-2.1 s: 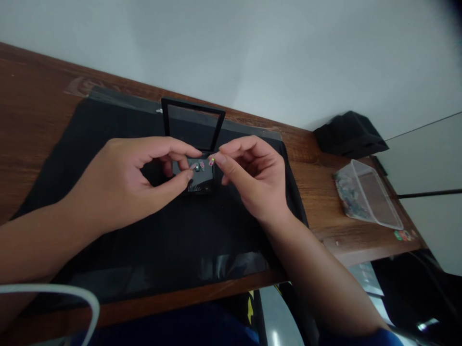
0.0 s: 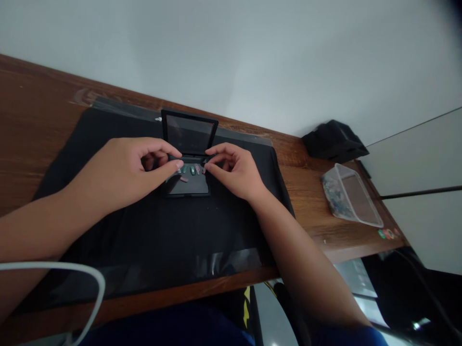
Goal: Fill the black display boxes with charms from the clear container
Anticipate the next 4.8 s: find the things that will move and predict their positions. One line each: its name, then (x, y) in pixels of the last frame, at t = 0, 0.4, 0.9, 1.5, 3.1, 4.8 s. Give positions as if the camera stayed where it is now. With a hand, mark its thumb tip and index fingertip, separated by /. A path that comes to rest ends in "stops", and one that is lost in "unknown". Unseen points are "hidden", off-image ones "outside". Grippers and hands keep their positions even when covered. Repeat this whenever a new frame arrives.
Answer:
yellow and pink charm: (204, 169) hidden hidden hidden (193, 178) (196, 183)
left hand: (182, 163)/(180, 162) (181, 169)/(178, 167) (188, 180)/(188, 176) (190, 176)/(193, 168) (203, 178)/(207, 186) (209, 188)/(205, 193)
right hand: (205, 167)/(204, 155) (207, 175)/(200, 158) (203, 177)/(198, 162) (208, 178)/(197, 157) (192, 197)/(197, 168) (190, 191)/(187, 185)

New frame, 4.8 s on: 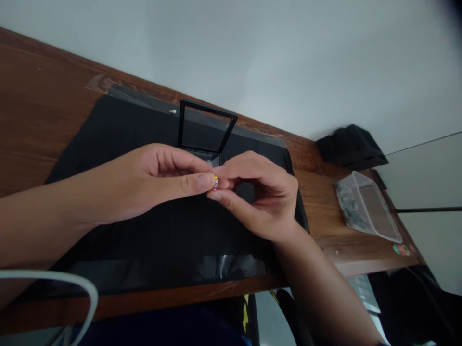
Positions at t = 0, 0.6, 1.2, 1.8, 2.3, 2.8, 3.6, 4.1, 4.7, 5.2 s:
yellow and pink charm: (216, 182) (220, 167) (222, 159) (216, 168) stops
left hand: (230, 189)/(224, 193) (224, 190)/(224, 193) (184, 129)/(183, 149) unknown
right hand: (208, 190)/(208, 183) (213, 189)/(203, 183) (219, 167)/(220, 156) (211, 180)/(214, 164) (228, 160)/(221, 170) (296, 143)/(251, 164) (350, 209)/(356, 207) (345, 204)/(350, 201) (366, 211)/(362, 203) (413, 203)/(409, 197)

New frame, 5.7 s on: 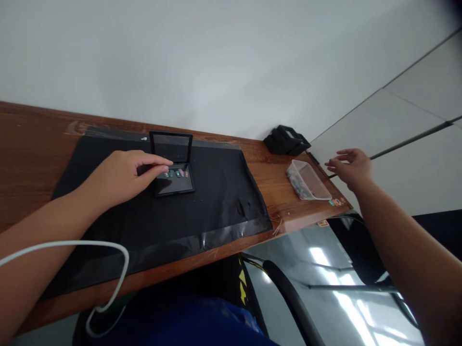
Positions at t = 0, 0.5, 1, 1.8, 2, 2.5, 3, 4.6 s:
dark red shiny charm: hidden hidden (181, 164) (180, 175) (180, 177) (179, 183) stops
left hand: (167, 166)/(171, 165) (166, 154)/(166, 152) (162, 156)/(158, 154) (163, 175)/(165, 184) (161, 175)/(163, 184) (167, 187)/(169, 192) (162, 184)/(167, 189) unknown

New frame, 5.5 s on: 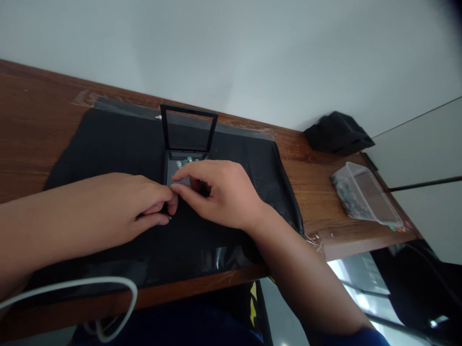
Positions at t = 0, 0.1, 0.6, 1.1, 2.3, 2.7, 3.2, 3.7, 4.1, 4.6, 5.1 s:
slim mauve charm: (170, 217) (169, 218) (165, 222) hidden (162, 225) hidden hidden hidden hidden hidden hidden
left hand: (163, 210)/(158, 220) (162, 211)/(157, 223) (160, 210)/(158, 221) (159, 212)/(153, 225) (154, 223)/(151, 227) (167, 207)/(158, 216) (172, 172)/(170, 174) (178, 181)/(176, 185) (183, 181)/(184, 181) stops
right hand: (174, 186)/(173, 185) (173, 186)/(173, 185) (173, 188)/(173, 187) (170, 193)/(170, 192) (173, 191)/(172, 189) (181, 181)/(179, 180) (198, 166)/(191, 158) (197, 179)/(187, 179) (196, 180)/(188, 180) (193, 179)/(185, 179) (191, 181)/(184, 179)

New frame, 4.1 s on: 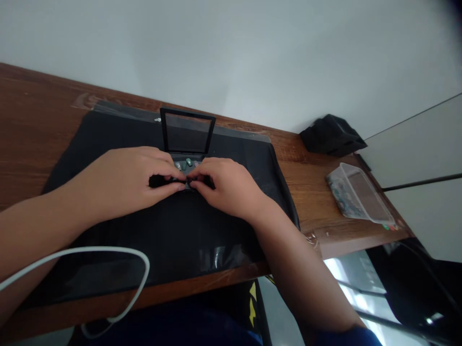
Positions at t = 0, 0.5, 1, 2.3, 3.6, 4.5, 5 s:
left hand: (182, 182)/(184, 182) (180, 180)/(181, 183) (181, 181)/(180, 181) (179, 174)/(171, 176) (174, 174)/(173, 177) (179, 179)/(182, 181) (172, 172)/(166, 169)

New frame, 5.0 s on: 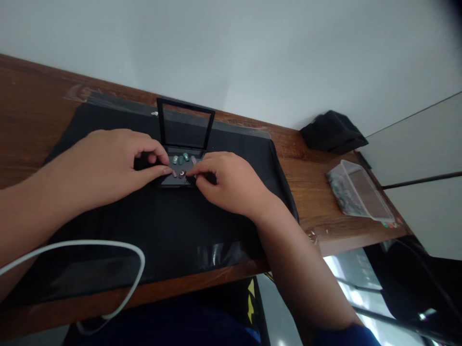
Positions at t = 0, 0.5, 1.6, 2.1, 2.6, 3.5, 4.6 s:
left hand: (169, 168)/(163, 164) (174, 176)/(171, 172) unknown
right hand: (200, 175)/(183, 178) (190, 175)/(181, 176) (358, 189)/(357, 191) (341, 195)/(344, 198) (342, 196)/(344, 200) (341, 194)/(344, 200) (355, 187)/(355, 193)

